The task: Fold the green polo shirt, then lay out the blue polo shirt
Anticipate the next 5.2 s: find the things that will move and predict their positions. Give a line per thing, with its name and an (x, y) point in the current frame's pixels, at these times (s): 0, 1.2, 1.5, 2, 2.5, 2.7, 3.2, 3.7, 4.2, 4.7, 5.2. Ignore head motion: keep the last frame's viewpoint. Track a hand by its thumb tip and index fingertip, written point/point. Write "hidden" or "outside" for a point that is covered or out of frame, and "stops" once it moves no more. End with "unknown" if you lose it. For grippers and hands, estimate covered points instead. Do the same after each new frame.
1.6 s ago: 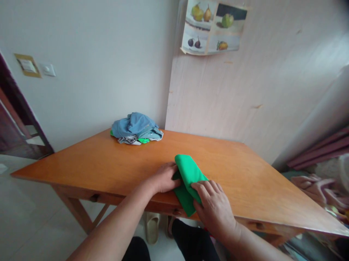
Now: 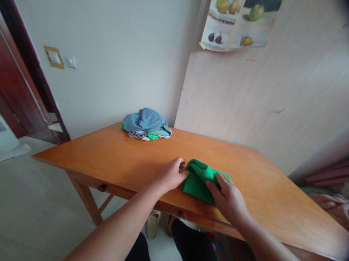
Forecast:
green polo shirt: (203, 181) (206, 180) (207, 180) (212, 184) (206, 184) (206, 184) (207, 183) (206, 183) (209, 185) (208, 179) (199, 180)
left hand: (188, 173)/(187, 166) (187, 167)/(190, 167) (190, 157)/(193, 158) (205, 176)/(200, 163) (204, 182)/(195, 162) (203, 182)/(195, 161) (199, 180)/(194, 161) (198, 180)/(194, 161) (207, 174)/(198, 163) (196, 142)/(203, 155) (200, 151)/(195, 152)
right hand: (208, 181)/(212, 186) (200, 196)/(195, 181) (200, 196)/(194, 181) (225, 200)/(216, 189) (245, 195)/(239, 195) (239, 191)/(234, 189) (227, 183)/(219, 170) (224, 177)/(217, 173) (232, 198)/(225, 173) (231, 165)/(224, 170) (221, 161)/(219, 164)

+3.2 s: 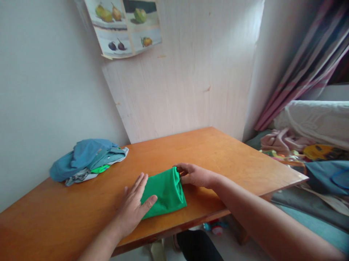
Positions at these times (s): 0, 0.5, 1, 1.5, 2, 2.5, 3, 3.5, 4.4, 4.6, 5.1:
left hand: (153, 195)/(147, 175) (153, 196)/(147, 176) (153, 188)/(151, 176) (127, 161)/(150, 167) (152, 161)/(151, 164) (153, 162)/(152, 161) (150, 160)/(151, 161) (151, 166)/(152, 160) (150, 165)/(151, 165) (148, 172)/(147, 175) (145, 185)/(144, 180)
right hand: (178, 183)/(170, 173) (178, 176)/(171, 175) (187, 194)/(171, 175) (173, 164)/(173, 170) (176, 159)/(178, 162) (172, 172)/(169, 164) (174, 169)/(169, 160) (177, 168)/(168, 164) (171, 169)/(170, 172) (169, 181)/(168, 175) (168, 178)/(173, 181)

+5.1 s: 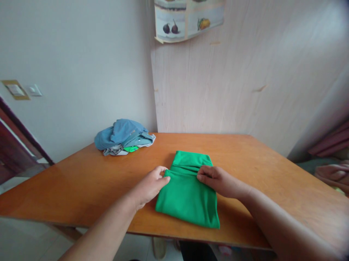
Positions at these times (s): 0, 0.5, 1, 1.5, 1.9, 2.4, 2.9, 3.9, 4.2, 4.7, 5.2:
green polo shirt: (189, 188) (190, 188) (191, 188) (193, 187) (190, 190) (192, 190) (194, 191) (194, 185) (193, 187) (191, 193) (187, 196)
left hand: (174, 177)/(171, 172) (174, 175)/(175, 166) (192, 194)/(191, 177) (189, 192)/(185, 173) (191, 179)/(186, 164) (189, 180)/(184, 166) (189, 180)/(184, 166) (190, 200)/(187, 187) (189, 200)/(185, 185) (184, 212)/(185, 189) (177, 217)/(178, 187)
right hand: (198, 178)/(202, 183) (198, 175)/(203, 180) (196, 203)/(191, 182) (204, 203)/(200, 182) (190, 180)/(195, 163) (198, 182)/(198, 170) (200, 160)/(195, 152) (200, 156)/(198, 153) (199, 164)/(198, 160) (201, 209)/(198, 206) (200, 216)/(196, 212)

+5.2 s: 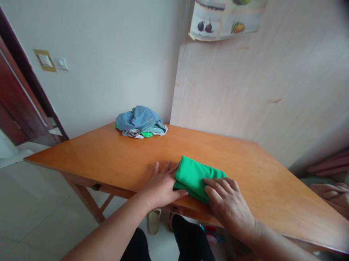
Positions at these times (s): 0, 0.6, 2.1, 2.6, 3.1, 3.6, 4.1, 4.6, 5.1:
green polo shirt: (197, 179) (199, 179) (194, 182) (195, 181) (195, 183) (193, 185) (194, 184) (198, 189) (200, 180)
left hand: (188, 194)/(189, 171) (181, 171)/(181, 166) (180, 169)/(185, 162) (184, 167)/(187, 165) (182, 163)/(184, 165) (181, 160)/(183, 159) (179, 154)/(182, 157) (197, 153)/(196, 156) (195, 168)/(189, 158)
right hand: (208, 196)/(204, 192) (208, 201)/(205, 200) (200, 163)/(199, 159) (194, 167)/(192, 161) (189, 171)/(189, 160) (182, 174)/(182, 161) (180, 174)/(181, 162) (193, 164)/(189, 154) (238, 180)/(231, 178)

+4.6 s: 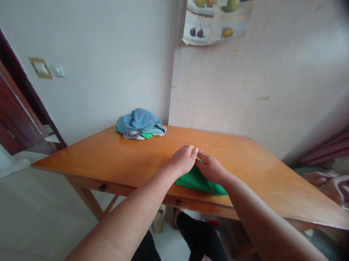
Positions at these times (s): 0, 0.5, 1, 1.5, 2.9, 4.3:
green polo shirt: (199, 181) (200, 174) (196, 173) (198, 173) (202, 174) (204, 189)
left hand: (196, 149)/(196, 152) (195, 163)/(189, 154) (193, 162)/(185, 153) (194, 164)/(185, 154) (200, 169)/(187, 154) (207, 200)/(198, 172)
right hand: (193, 159)/(189, 151) (234, 171)/(228, 170) (230, 171)/(225, 171) (218, 160)/(219, 167) (217, 159)/(221, 167) (218, 208)/(207, 187)

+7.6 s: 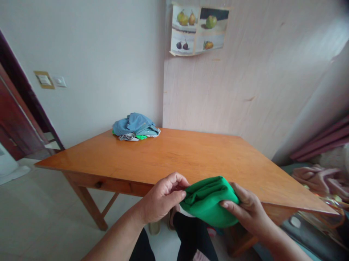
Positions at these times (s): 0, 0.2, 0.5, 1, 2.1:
left hand: (188, 193)/(189, 189) (190, 198)/(189, 194) (191, 200)/(197, 200) (188, 203)/(193, 200) (184, 204)/(187, 200)
right hand: (221, 203)/(222, 198) (222, 207)/(223, 198) (222, 209)/(223, 196) (221, 215)/(220, 197) (217, 214)/(219, 200)

